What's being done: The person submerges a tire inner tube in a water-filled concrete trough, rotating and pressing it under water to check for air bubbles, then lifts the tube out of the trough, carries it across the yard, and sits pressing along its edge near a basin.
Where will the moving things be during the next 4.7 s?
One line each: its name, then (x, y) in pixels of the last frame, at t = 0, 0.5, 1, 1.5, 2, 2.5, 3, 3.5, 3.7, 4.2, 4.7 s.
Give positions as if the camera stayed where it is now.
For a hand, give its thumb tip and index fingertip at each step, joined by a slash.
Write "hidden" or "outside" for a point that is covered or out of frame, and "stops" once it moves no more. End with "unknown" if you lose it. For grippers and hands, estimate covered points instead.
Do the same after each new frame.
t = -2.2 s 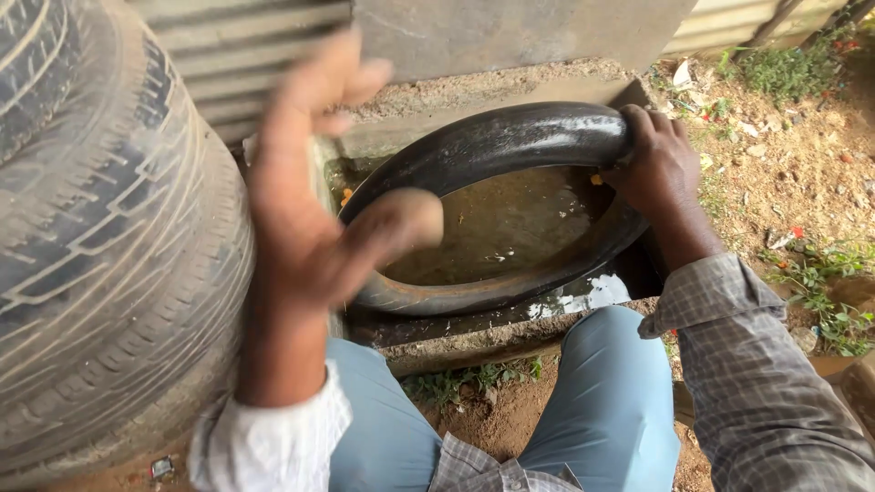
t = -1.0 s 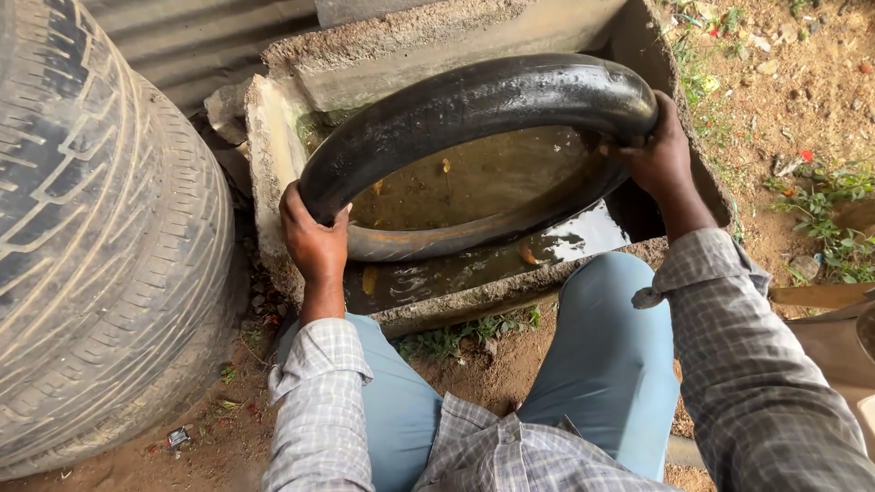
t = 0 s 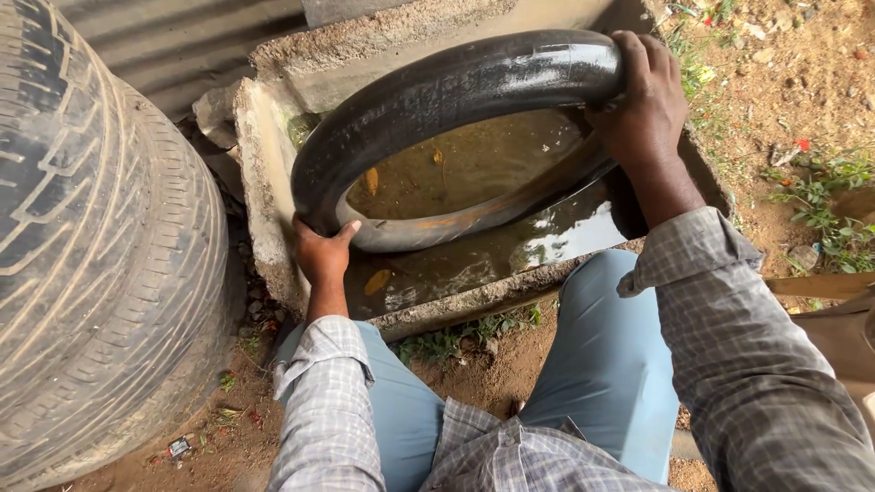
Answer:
black rubber inner tube: (462, 141) (475, 147) (464, 155) (452, 158) (461, 157) (468, 151) (465, 149) (454, 138) (452, 137) (475, 140) (469, 134)
left hand: (358, 223)/(303, 210) (359, 227)/(311, 214) (346, 202)/(277, 170) (329, 211)/(277, 177) (329, 208)/(270, 182) (340, 218)/(276, 201) (351, 226)/(288, 213) (345, 227)/(299, 218) (341, 215)/(276, 186) (370, 175)/(319, 108) (342, 182)/(296, 127)
right hand: (595, 107)/(621, 37) (557, 100)/(556, 46) (530, 123)/(534, 50) (570, 137)/(608, 62) (581, 147)/(635, 95) (592, 136)/(643, 74) (597, 127)/(630, 60) (575, 102)/(596, 38) (578, 98)/(590, 34) (556, 101)/(563, 35) (590, 129)/(637, 51)

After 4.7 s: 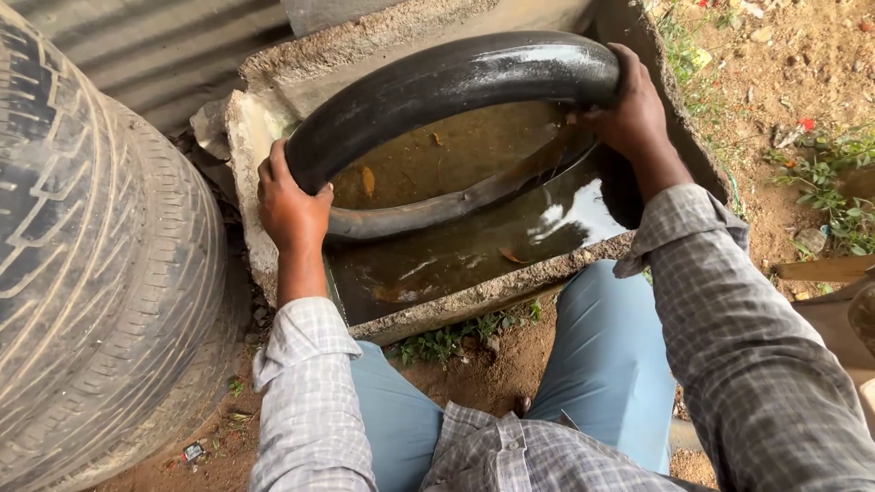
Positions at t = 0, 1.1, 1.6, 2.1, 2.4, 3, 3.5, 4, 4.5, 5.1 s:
black rubber inner tube: (451, 135) (434, 134) (445, 136) (449, 144) (470, 138) (448, 144) (470, 135) (460, 137) stops
left hand: (329, 188)/(280, 138) (329, 198)/(274, 179) (386, 163)/(344, 87) (358, 181)/(319, 122) (355, 192)/(303, 141) (337, 222)/(275, 191) (359, 233)/(300, 216) (359, 197)/(285, 152) (340, 204)/(283, 162) (338, 212)/(276, 179)
right hand: (573, 123)/(615, 43) (556, 95)/(564, 27) (550, 97)/(555, 25) (573, 128)/(612, 49) (592, 118)/(626, 45) (558, 104)/(577, 26) (532, 90)/(519, 31) (489, 75)/(455, 31) (535, 102)/outside (587, 130)/(624, 59)

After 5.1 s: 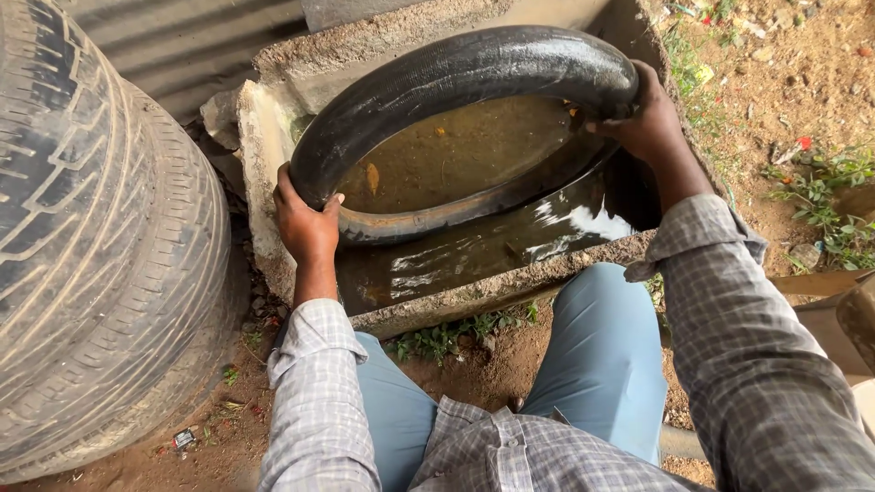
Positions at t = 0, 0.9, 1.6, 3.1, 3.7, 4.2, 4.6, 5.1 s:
black rubber inner tube: (463, 134) (451, 157) (436, 143) (430, 156) (445, 111) (454, 134) (455, 151) (461, 173)
left hand: (342, 198)/(283, 162) (343, 219)/(280, 204) (337, 196)/(277, 182) (332, 180)/(291, 165) (332, 160)/(282, 143) (342, 178)/(301, 159) (350, 182)/(307, 149) (360, 188)/(342, 152)
right hand: (589, 129)/(627, 62) (577, 131)/(601, 72) (559, 119)/(580, 68) (538, 143)/(556, 101) (563, 78)/(591, 42) (543, 84)/(575, 41) (538, 108)/(555, 69) (536, 134)/(536, 93)

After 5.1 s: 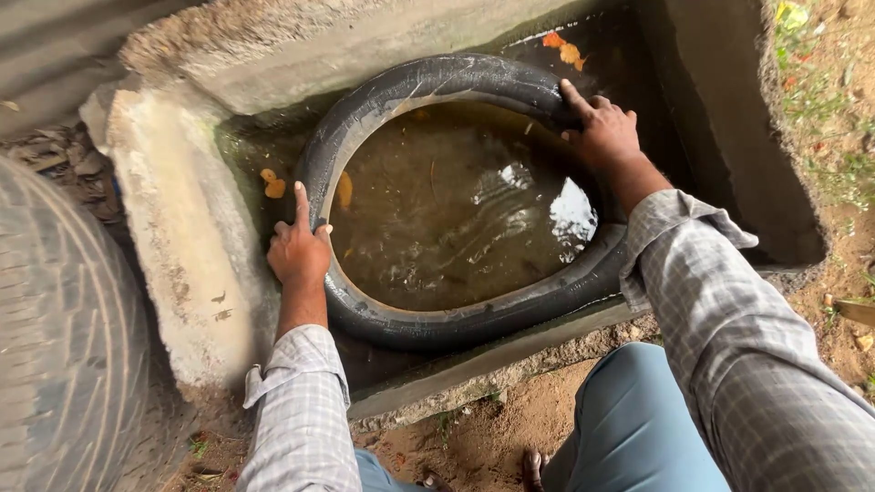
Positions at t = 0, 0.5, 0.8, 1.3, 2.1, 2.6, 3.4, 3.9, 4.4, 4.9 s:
black rubber inner tube: (462, 202) (468, 208) (475, 209) (469, 207) (470, 202) (474, 202) (481, 183) (479, 129) (501, 221) (480, 207)
left hand: (328, 229)/(295, 184) (326, 218)/(314, 187) (330, 217)/(319, 185) (329, 218)/(319, 188) (328, 234)/(318, 191) (323, 241)/(313, 194) (305, 247)/(253, 217) (236, 271)/(123, 242) (303, 304)/(305, 288) (332, 281)/(313, 282)
right hand: (564, 140)/(566, 81) (559, 144)/(553, 99) (560, 145)/(552, 103) (559, 148)/(551, 108) (558, 150)/(552, 105) (566, 159)/(578, 98) (636, 149)/(683, 83) (756, 108)/outside (672, 215)/(737, 163) (648, 237)/(645, 203)

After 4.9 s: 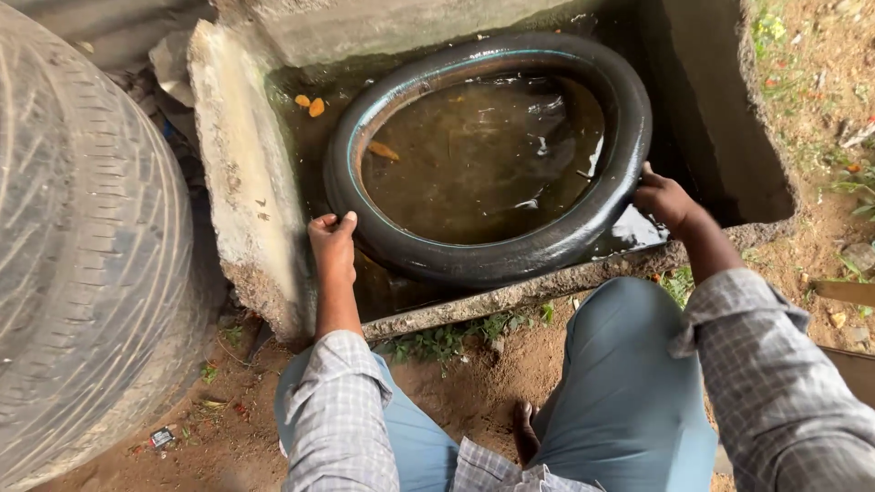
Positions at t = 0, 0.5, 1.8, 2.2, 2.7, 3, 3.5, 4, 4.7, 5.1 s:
left hand: (351, 215)/(334, 217) (364, 228)/(346, 226) (393, 255)/(346, 214) stops
right hand: (633, 196)/(632, 170) (582, 198)/(608, 183) (500, 265)/(530, 245) (500, 270)/(527, 249) stops

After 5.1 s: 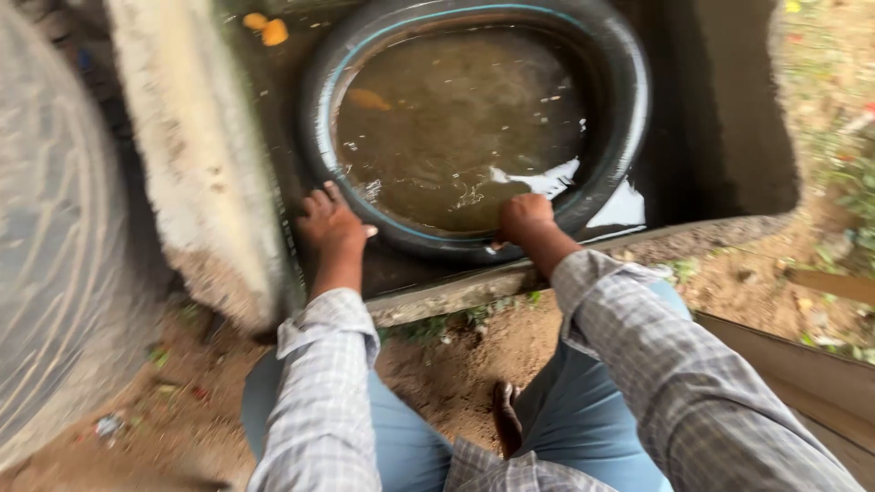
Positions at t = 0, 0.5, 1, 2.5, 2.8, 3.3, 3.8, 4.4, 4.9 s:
black rubber inner tube: (474, 123) (471, 123) (471, 120) (492, 122) stops
left hand: (378, 232)/(324, 181) (374, 233)/(326, 180) (375, 230)/(327, 178) (378, 230)/(330, 179) (377, 232)/(330, 175) (362, 213)/(362, 192) (373, 237)/(367, 197) (371, 237)/(347, 166) (375, 237)/(374, 207)
right hand: (493, 246)/(518, 225) (525, 203)/(546, 169) (612, 179)/(627, 100) (605, 176)/(612, 141) (515, 220)/(531, 209) (476, 262)/(489, 254) stops

